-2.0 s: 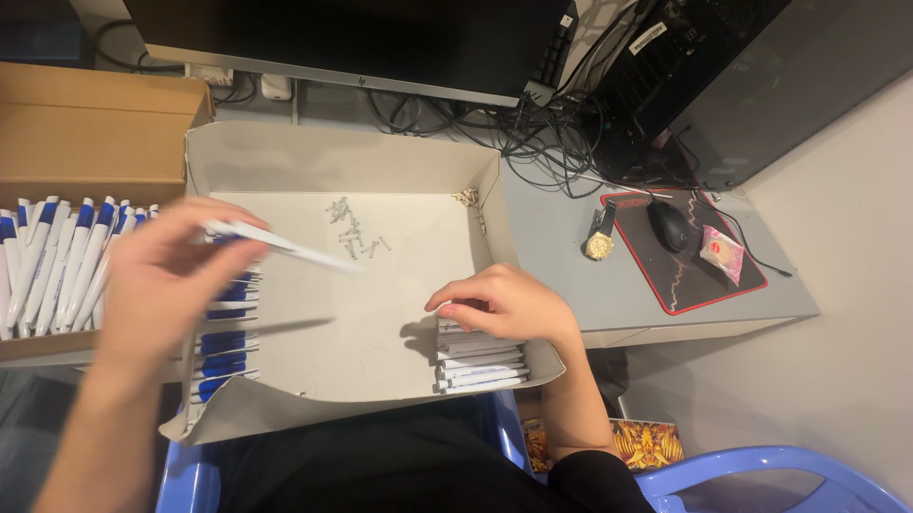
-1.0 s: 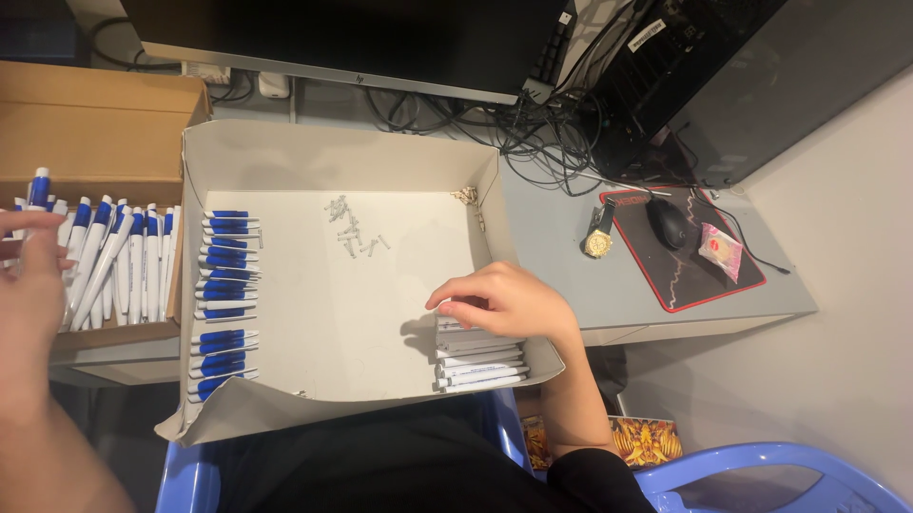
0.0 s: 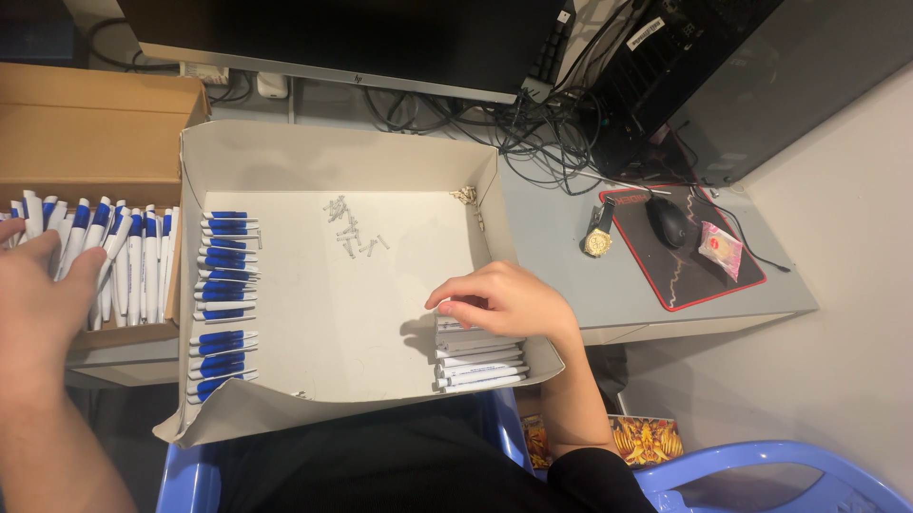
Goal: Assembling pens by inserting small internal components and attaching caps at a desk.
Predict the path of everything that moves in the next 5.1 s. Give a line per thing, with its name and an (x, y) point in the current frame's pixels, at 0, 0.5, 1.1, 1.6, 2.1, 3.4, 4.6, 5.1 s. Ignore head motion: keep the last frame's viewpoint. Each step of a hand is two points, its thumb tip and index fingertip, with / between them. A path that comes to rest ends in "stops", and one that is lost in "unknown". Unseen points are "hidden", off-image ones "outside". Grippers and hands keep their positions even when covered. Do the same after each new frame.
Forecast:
thin white ink refill: hidden hidden hidden hidden hidden (327, 380) (413, 308) (424, 310)
left hand: (94, 249)/(53, 237) (99, 251)/(62, 236) (111, 229)/(107, 212) (274, 297)/(272, 293) (285, 389)/(282, 379) (313, 385)/(304, 384) (404, 310)/(400, 311) (415, 318)/(410, 316)

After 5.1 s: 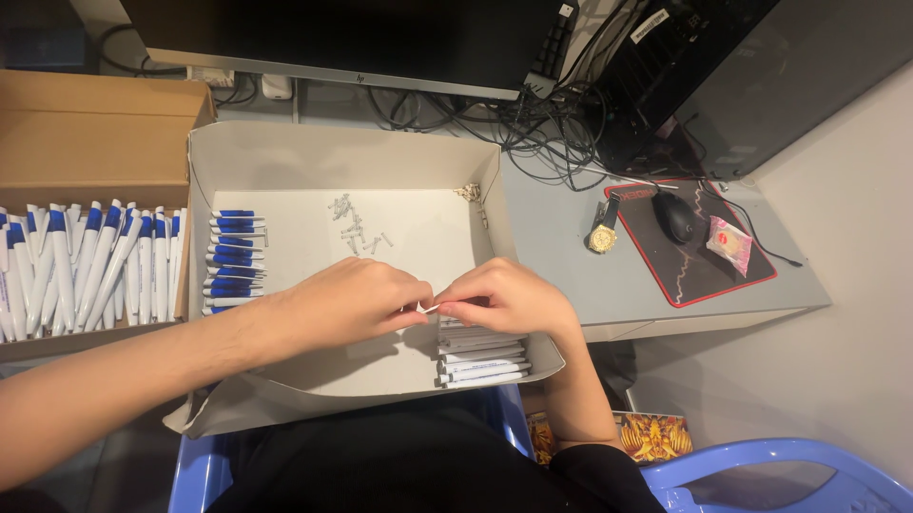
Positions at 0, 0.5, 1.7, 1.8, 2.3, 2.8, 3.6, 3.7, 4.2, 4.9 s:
thin white ink refill: (428, 309) (441, 312) (478, 287) (477, 289) (486, 306) (459, 267) (457, 277) (454, 279) (457, 289) (464, 285)
small metal spring: hidden hidden hidden hidden hidden (408, 261) (424, 275) (425, 278) (437, 290) (436, 287)
left hand: (419, 317)/(414, 315) (297, 219)/(300, 207) (251, 231)/(261, 245) (259, 230)/(265, 244) (299, 228)/(320, 230) (393, 265)/(383, 267) (409, 277)/(405, 276) (412, 281)/(408, 280) (430, 299)/(418, 289) (467, 449)/(494, 442)
right hand: (442, 306)/(442, 320) (465, 296)/(487, 311) (446, 299)/(481, 294) (445, 305)/(480, 297) (445, 310)/(464, 305) (463, 272)/(440, 263) (461, 276)/(435, 273) (460, 277)/(435, 274) (448, 291)/(439, 284) (449, 287)/(447, 292)

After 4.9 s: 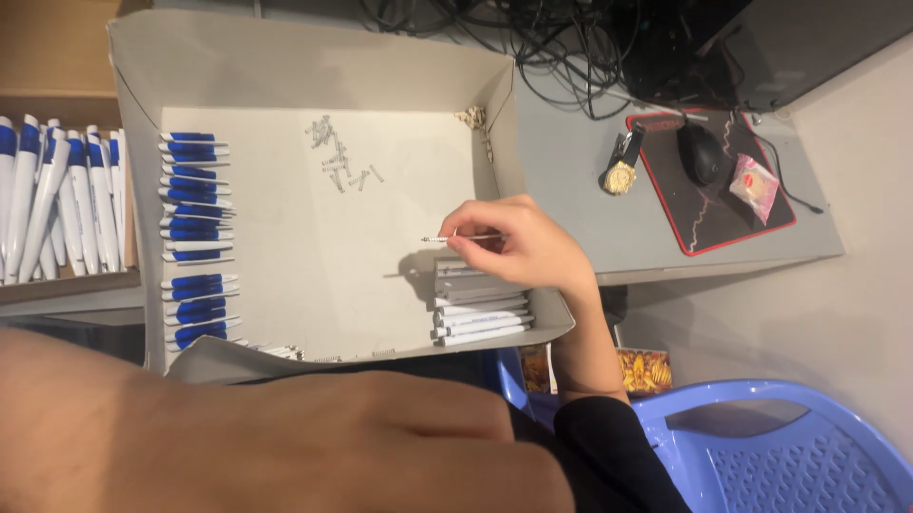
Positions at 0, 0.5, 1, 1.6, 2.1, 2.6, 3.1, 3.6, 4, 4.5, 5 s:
thin white ink refill: (468, 238) (472, 222) (468, 224) (471, 221) (467, 223) (427, 213) (399, 220) (404, 225) (410, 229) hidden hidden
small metal spring: (435, 239) (440, 214) (437, 216) (439, 215) (438, 221) (417, 214) (394, 221) hidden hidden hidden hidden
white pen barrel: hidden (471, 264) (471, 264) (463, 259) (422, 220) (403, 220) (384, 225) (378, 236) (378, 236) (384, 233) (382, 243)
left hand: (485, 508)/(515, 474) (397, 267)/(386, 265) (415, 273)/(426, 270) (422, 264)/(417, 264) (411, 225)/(417, 216) (403, 236)/(406, 216) (390, 238)/(389, 224) (387, 249)/(368, 242) (385, 253)/(375, 244) (392, 248)/(387, 241) (379, 253)/(370, 243)
right hand: (451, 241)/(448, 246) (460, 221)/(450, 223) (459, 223)/(446, 223) (460, 219)/(447, 220) (458, 223)/(450, 227) (437, 213)/(425, 213) (430, 194)/(421, 215) (395, 222)/(391, 227) (393, 229)/(386, 228) (395, 224)/(392, 220) (398, 263)/(401, 248)

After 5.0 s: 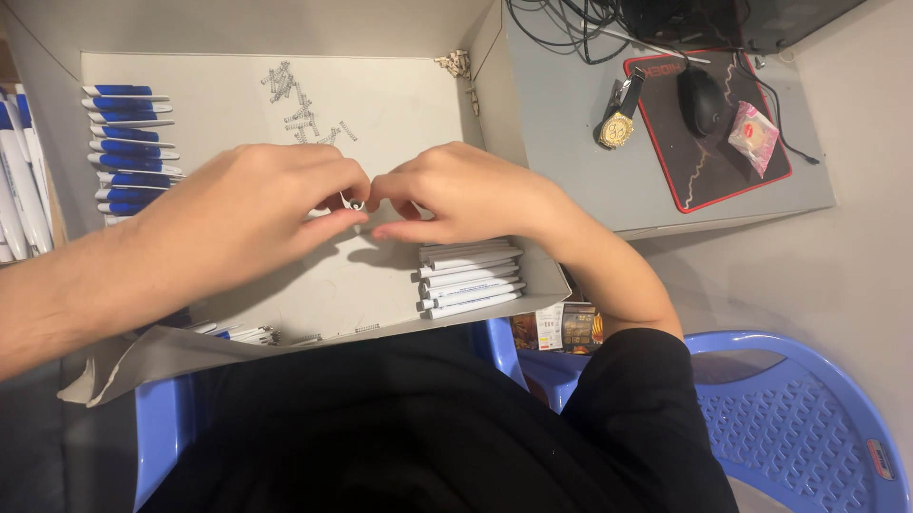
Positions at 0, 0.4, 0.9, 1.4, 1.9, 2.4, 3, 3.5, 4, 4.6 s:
left hand: (356, 224)/(345, 213) (314, 217)/(334, 215) (325, 221)/(365, 207) (335, 218)/(351, 215) (340, 214)/(325, 227) (338, 210)/(314, 232) (334, 207)/(313, 229) (341, 209)/(318, 228) (345, 201)/(312, 224) (356, 204)/(315, 217)
right hand: (378, 235)/(382, 216) (392, 229)/(388, 222) (405, 216)/(410, 208) (420, 220)/(442, 213) (422, 222)/(442, 216) (426, 152)/(433, 140) (467, 49)/(462, 61) (467, 44)/(459, 56) (472, 49)/(461, 66) (450, 52)/(450, 56)

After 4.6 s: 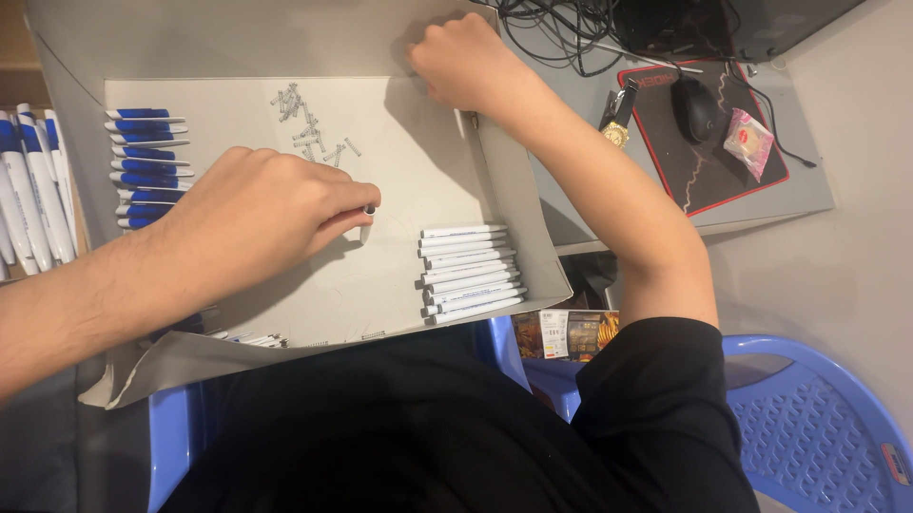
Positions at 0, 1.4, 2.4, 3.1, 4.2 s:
left hand: (359, 214)/(320, 227) (357, 230)/(353, 239) (354, 229)/(360, 231) (278, 158)/(272, 171) (96, 103)/(113, 130)
right hand: (448, 70)/(448, 73) (379, 220)/(365, 224) (375, 221)/(364, 225) (377, 218)/(357, 218) (375, 245)/(368, 238)

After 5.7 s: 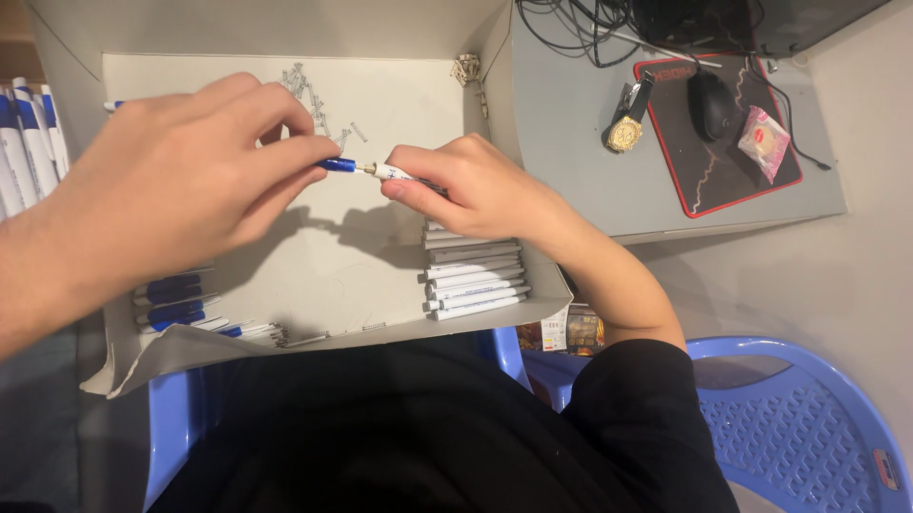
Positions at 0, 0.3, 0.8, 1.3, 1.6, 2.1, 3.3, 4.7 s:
white pen barrel: (414, 181) (412, 181) (413, 188) (416, 197) (419, 197) (439, 193) (406, 204) (397, 196)
blue pen cap with white clip: (335, 165) (330, 166) (350, 186) (360, 195) (362, 195) (386, 190) (313, 212) (299, 206)
left hand: (315, 173)/(314, 154) (308, 172)/(308, 156) (330, 195)/(332, 176) (349, 208)/(351, 191) (355, 209)/(362, 191) (387, 197)/(400, 186) (323, 221)/(331, 209) (318, 217)/(324, 209)
right hand: (390, 187)/(414, 195) (389, 187)/(419, 195) (388, 197)/(407, 204) (387, 207)/(404, 211) (388, 207)/(414, 219) (412, 193)/(442, 218) (439, 214)/(436, 213) (458, 202)/(449, 191)

